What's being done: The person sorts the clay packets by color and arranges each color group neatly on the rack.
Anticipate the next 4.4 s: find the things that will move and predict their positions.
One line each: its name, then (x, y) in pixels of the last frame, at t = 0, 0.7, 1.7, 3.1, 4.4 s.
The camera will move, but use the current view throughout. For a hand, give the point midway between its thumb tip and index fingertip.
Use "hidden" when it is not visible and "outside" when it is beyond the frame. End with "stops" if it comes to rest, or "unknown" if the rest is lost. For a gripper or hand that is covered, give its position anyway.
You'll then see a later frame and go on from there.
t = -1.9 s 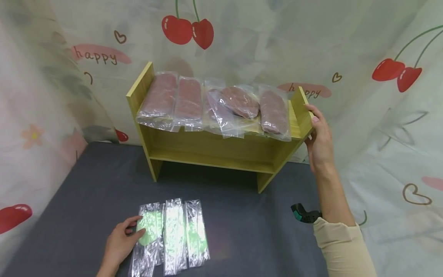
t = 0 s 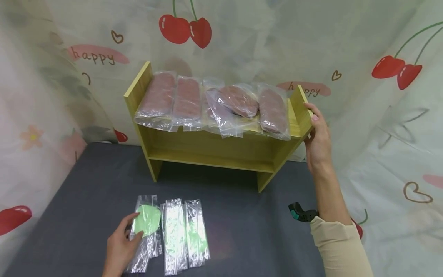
green clay packet in clear plastic: (147, 225) (151, 212) (169, 174) (176, 150) (180, 149)
left hand: (144, 219) (150, 209) (167, 175) (174, 149) (179, 157)

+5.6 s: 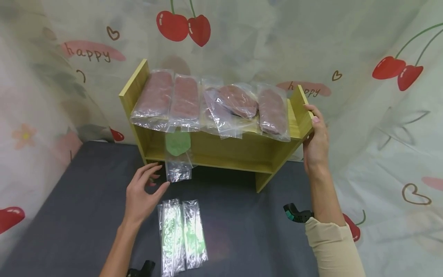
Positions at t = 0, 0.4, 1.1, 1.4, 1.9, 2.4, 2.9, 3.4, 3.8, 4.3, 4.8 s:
green clay packet in clear plastic: (171, 236) (171, 236) (171, 236) (171, 236) (171, 234) (171, 234) (170, 232) (162, 221) (150, 206) (162, 183) (174, 166)
left hand: (168, 174) (161, 189) (168, 215) (170, 221) (176, 228) (178, 230) (174, 228) (166, 221) (159, 211) (169, 191) (178, 175)

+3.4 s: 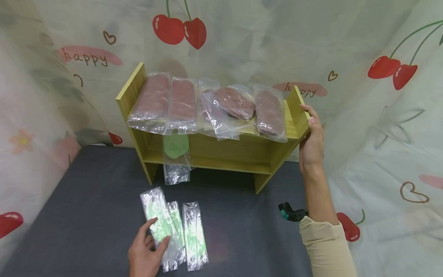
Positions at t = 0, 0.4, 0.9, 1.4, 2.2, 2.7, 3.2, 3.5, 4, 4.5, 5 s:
green clay packet in clear plastic: (161, 224) (149, 209) (159, 186) (171, 168) (190, 155) (195, 151) (194, 150) (197, 150) stops
left hand: (165, 224) (157, 213) (168, 194) (176, 178) (194, 165) (200, 160) (197, 156) (199, 156) (201, 156) (197, 157) (186, 170)

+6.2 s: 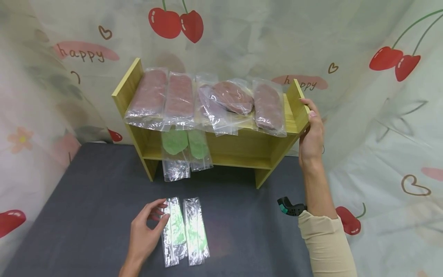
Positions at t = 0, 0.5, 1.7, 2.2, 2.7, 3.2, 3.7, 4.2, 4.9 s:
green clay packet in clear plastic: (174, 231) (174, 231) (174, 231) (178, 230) (178, 226) (175, 223) (179, 226) (191, 226) (206, 212)
left hand: (170, 204) (165, 216) (176, 224) (180, 223) (178, 221) (176, 218) (185, 220) (194, 218) (209, 209)

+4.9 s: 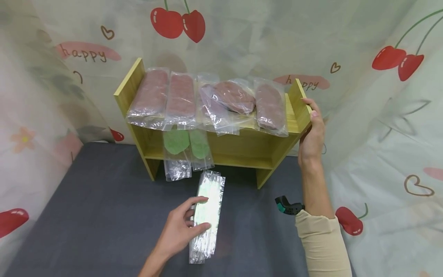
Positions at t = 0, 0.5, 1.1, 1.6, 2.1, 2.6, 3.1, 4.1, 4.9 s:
green clay packet in clear plastic: (208, 212) (209, 189) (217, 164) (219, 154) stops
left hand: (210, 209) (212, 188) (220, 165) (219, 154) (222, 150) (222, 150) (222, 150) (201, 183) (195, 213)

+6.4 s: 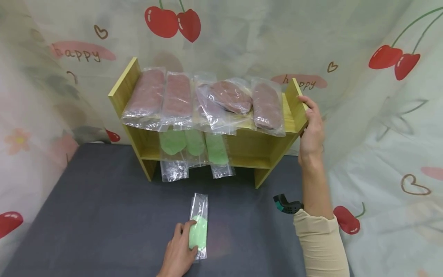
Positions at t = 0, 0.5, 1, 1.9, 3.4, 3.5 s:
green clay packet in clear plastic: (199, 229) (197, 229) (199, 228) (214, 225) (242, 174) (243, 171)
left hand: (198, 231) (198, 231) (198, 230) (214, 233) (241, 186) (243, 182)

